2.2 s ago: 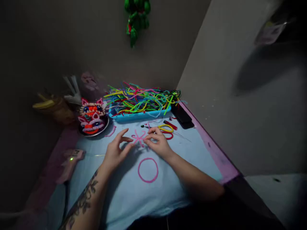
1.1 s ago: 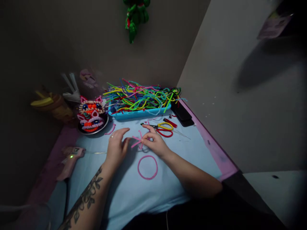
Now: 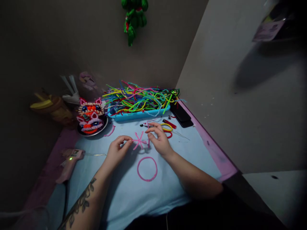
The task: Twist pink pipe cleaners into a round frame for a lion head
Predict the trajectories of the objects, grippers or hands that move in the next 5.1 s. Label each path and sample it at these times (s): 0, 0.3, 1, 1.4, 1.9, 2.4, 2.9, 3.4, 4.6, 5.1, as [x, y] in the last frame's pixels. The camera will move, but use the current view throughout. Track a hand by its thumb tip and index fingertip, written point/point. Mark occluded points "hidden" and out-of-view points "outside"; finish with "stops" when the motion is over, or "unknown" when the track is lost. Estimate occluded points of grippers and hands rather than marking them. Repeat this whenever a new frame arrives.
pink pipe cleaner star: [139, 141] [139, 145] [137, 147] [135, 140] [138, 143] [150, 129] [150, 129] [144, 138] [137, 140] [138, 136]
pink pipe cleaner ring: [147, 169] [147, 169] [147, 169] [147, 169] [147, 169] [147, 169] [146, 167] [137, 137] [135, 138] [135, 135]
left hand: [133, 140]/[133, 142] [133, 141]/[133, 142] [136, 145]/[129, 137] [135, 141]/[127, 134] [138, 145]/[133, 139] [122, 136]/[121, 130] [141, 155]/[141, 158] [133, 138]/[131, 136] [130, 137]/[128, 135] [136, 142]/[135, 140]
right hand: [147, 133]/[144, 133] [143, 141]/[142, 142] [141, 144]/[140, 146] [139, 143]/[138, 139] [137, 144]/[140, 146] [153, 129]/[157, 134] [154, 128]/[157, 133] [146, 140]/[148, 143] [142, 139]/[144, 141] [140, 145]/[139, 144]

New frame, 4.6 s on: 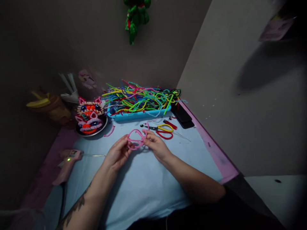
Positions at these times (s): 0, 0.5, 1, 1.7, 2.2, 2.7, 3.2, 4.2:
left hand: [130, 138]/[129, 136] [136, 143]/[136, 141] [137, 144]/[136, 141] [136, 145]/[136, 142] [137, 146]/[138, 143] [138, 148]/[130, 144] [137, 146]/[129, 145] [135, 146]/[133, 149]
right hand: [142, 140]/[144, 142] [140, 146]/[139, 146] [140, 146]/[139, 147] [142, 146]/[141, 144] [142, 145]/[140, 147] [142, 145]/[141, 148] [143, 146]/[140, 144] [144, 145]/[139, 147]

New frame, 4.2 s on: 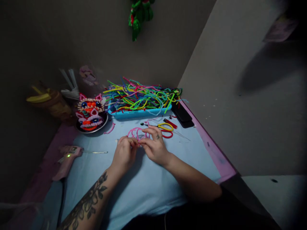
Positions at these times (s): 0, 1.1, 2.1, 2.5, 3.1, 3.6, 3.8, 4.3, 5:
pink pipe cleaner star: [137, 136] [138, 136] [136, 132] [141, 138] [139, 144] [139, 142] [138, 143] [133, 140] [135, 139]
pink pipe cleaner ring: [136, 135] [138, 137] [134, 133] [139, 137] [139, 142] [138, 141] [138, 141] [131, 139] [133, 139]
left hand: [136, 144]/[134, 147] [139, 146]/[139, 145] [130, 137]/[128, 129] [133, 139]/[135, 137] [134, 140]/[136, 138] [132, 139]/[134, 140] [132, 138]/[130, 144] [127, 135]/[125, 138] [127, 136]/[126, 138]
right hand: [144, 143]/[139, 144] [144, 142]/[142, 143] [147, 135]/[145, 129] [145, 137]/[146, 140] [142, 144]/[143, 147] [142, 144]/[144, 146] [141, 145]/[143, 147] [144, 139]/[140, 135] [144, 141]/[144, 141]

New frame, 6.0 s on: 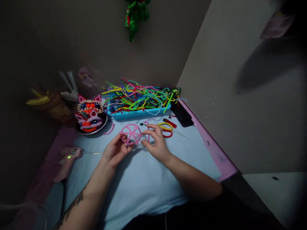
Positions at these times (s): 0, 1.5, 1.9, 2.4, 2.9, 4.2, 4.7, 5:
pink pipe cleaner star: [132, 134] [140, 141] [142, 150] [141, 150] [140, 139] [142, 140] stops
pink pipe cleaner ring: [130, 135] [137, 141] [138, 148] [138, 149] [139, 140] [142, 142] stops
left hand: [122, 135]/[123, 137] [131, 138]/[130, 141] [135, 142]/[133, 146] [135, 142]/[132, 147] [138, 142]/[137, 147] [139, 146]/[138, 150] stops
right hand: [143, 140]/[142, 136] [148, 135]/[142, 133] [145, 139]/[140, 139] [148, 136]/[139, 134] [140, 144]/[140, 143] [141, 145]/[138, 145] stops

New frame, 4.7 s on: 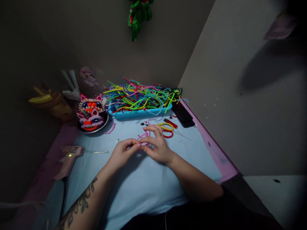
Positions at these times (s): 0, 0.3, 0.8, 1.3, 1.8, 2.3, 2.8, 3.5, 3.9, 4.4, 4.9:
pink pipe cleaner star: [143, 139] [143, 139] [143, 138] [142, 137] [136, 134] [140, 136] [140, 141] [136, 149] [136, 146] [141, 142] [140, 142]
pink pipe cleaner ring: [142, 141] [143, 141] [142, 140] [141, 139] [134, 137] [139, 138] [140, 141] [136, 150] [135, 147] [140, 141] [139, 141]
left hand: [141, 145]/[141, 148] [141, 145]/[141, 149] [141, 145]/[141, 147] [142, 146]/[141, 147] [127, 132]/[126, 135] [130, 135]/[132, 136] [134, 136]/[134, 140] [142, 144]/[140, 137] [135, 136]/[135, 134] [136, 138]/[135, 141] [134, 137]/[132, 140]
right hand: [142, 145]/[140, 143] [141, 145]/[139, 144] [143, 145]/[141, 143] [144, 143]/[142, 146] [150, 132]/[149, 120] [147, 135]/[147, 129] [145, 139]/[141, 135] [141, 145]/[143, 148] [143, 144]/[143, 147] [144, 138]/[145, 142] [143, 142]/[143, 144]

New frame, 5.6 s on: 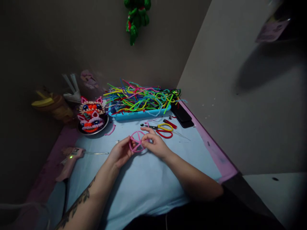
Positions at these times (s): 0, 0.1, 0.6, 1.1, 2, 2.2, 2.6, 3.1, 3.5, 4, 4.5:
pink pipe cleaner star: [140, 142] [140, 142] [143, 136] [144, 136] [142, 141] [142, 143] [139, 138] [140, 138] [138, 138] [136, 141] [138, 143]
pink pipe cleaner ring: [138, 142] [139, 142] [141, 136] [141, 135] [141, 141] [140, 143] [138, 138] [140, 140] [139, 139] [136, 141] [137, 144]
left hand: [133, 137]/[133, 139] [134, 138]/[133, 140] [134, 138]/[138, 138] [137, 141]/[135, 142] [135, 142]/[137, 140] [138, 144]/[140, 144] [137, 139]/[139, 141] [142, 143]/[143, 146] [139, 145]/[141, 146] [138, 145]/[137, 150] [140, 141]/[138, 147]
right hand: [141, 142]/[142, 144] [140, 142]/[142, 144] [145, 134]/[148, 138] [146, 135]/[149, 139] [144, 139]/[146, 141] [142, 142]/[144, 143] [147, 137]/[146, 131] [144, 141]/[141, 143] [142, 143]/[141, 145] stops

